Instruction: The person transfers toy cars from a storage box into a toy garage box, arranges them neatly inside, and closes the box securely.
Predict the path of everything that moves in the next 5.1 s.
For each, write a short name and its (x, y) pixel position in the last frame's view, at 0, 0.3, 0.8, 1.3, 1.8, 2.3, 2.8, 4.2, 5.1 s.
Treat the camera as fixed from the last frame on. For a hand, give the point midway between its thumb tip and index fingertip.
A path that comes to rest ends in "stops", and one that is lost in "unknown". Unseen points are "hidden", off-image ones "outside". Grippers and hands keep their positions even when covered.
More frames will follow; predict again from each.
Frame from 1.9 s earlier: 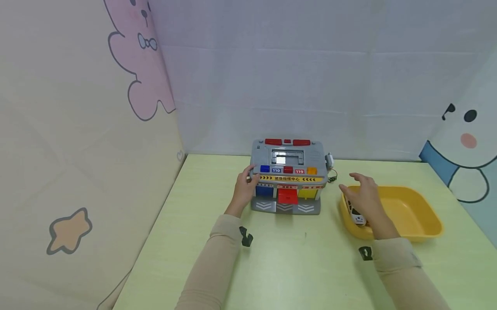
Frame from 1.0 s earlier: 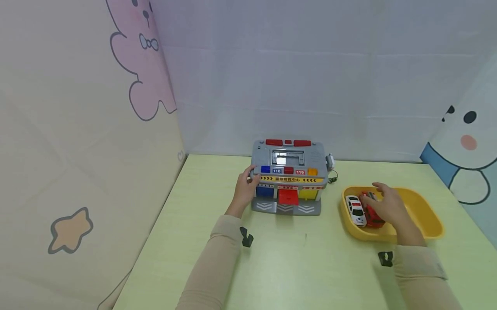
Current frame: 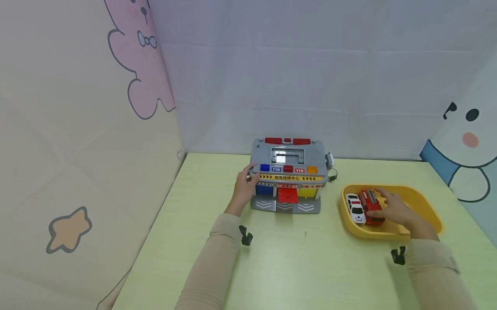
red toy fire truck: (372, 208) (372, 207) (372, 207) (372, 210) (373, 210) (373, 210) (374, 207) (375, 197) (360, 194)
right hand: (370, 201) (369, 202) (370, 205) (371, 208) (370, 209) (371, 209) (374, 207) (375, 195) (360, 191)

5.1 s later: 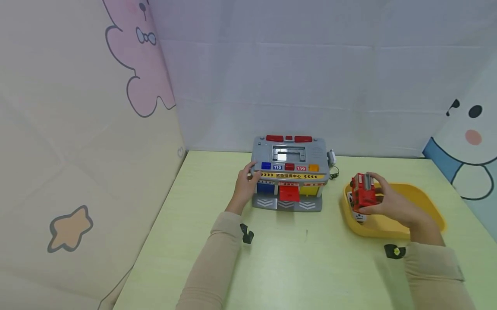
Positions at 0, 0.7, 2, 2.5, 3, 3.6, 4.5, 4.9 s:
red toy fire truck: (363, 193) (347, 200) (322, 208) (313, 210) (306, 211) (296, 212) (291, 211) (290, 209)
right hand: (362, 190) (345, 196) (320, 206) (311, 207) (303, 208) (295, 208) (290, 206) (288, 205)

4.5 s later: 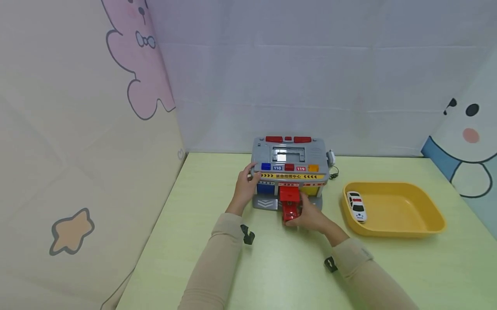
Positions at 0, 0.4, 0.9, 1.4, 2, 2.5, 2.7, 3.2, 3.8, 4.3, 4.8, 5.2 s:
right hand: (290, 206) (288, 205) (288, 202) (292, 204) (294, 203) (293, 200) (293, 199) (293, 200) (297, 193) (298, 190) (301, 192) (298, 188)

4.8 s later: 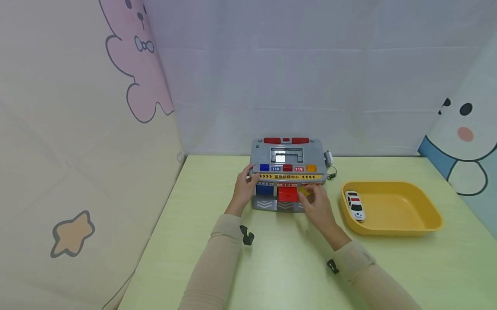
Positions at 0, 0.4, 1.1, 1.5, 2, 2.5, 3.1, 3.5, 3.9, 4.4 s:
right hand: (300, 192) (297, 188) (293, 187) (293, 186) (293, 184) (292, 184) (293, 181) (292, 181) (293, 181) (294, 184)

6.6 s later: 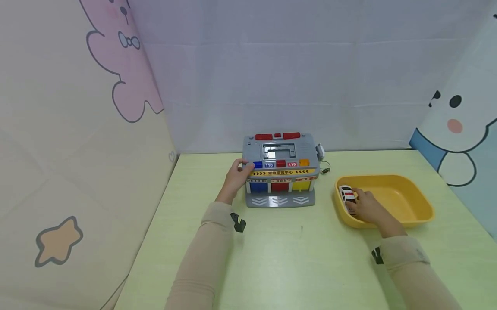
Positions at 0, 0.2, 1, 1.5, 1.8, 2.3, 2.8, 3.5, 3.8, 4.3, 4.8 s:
right hand: (348, 196) (348, 197) (348, 197) (348, 197) (348, 197) (349, 198) (347, 199) (349, 193) (350, 190) (352, 185) (347, 184)

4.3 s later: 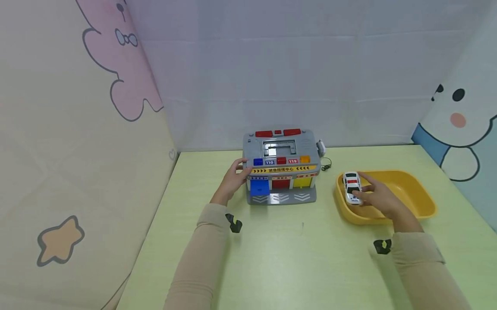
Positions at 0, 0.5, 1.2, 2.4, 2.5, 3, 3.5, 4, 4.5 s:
white toy police car: (353, 188) (347, 187) (327, 193) (299, 204) (297, 205) (291, 206) (287, 206) (284, 205) (278, 204)
right hand: (353, 182) (348, 181) (328, 187) (300, 199) (297, 199) (291, 200) (288, 200) (285, 199) (278, 200)

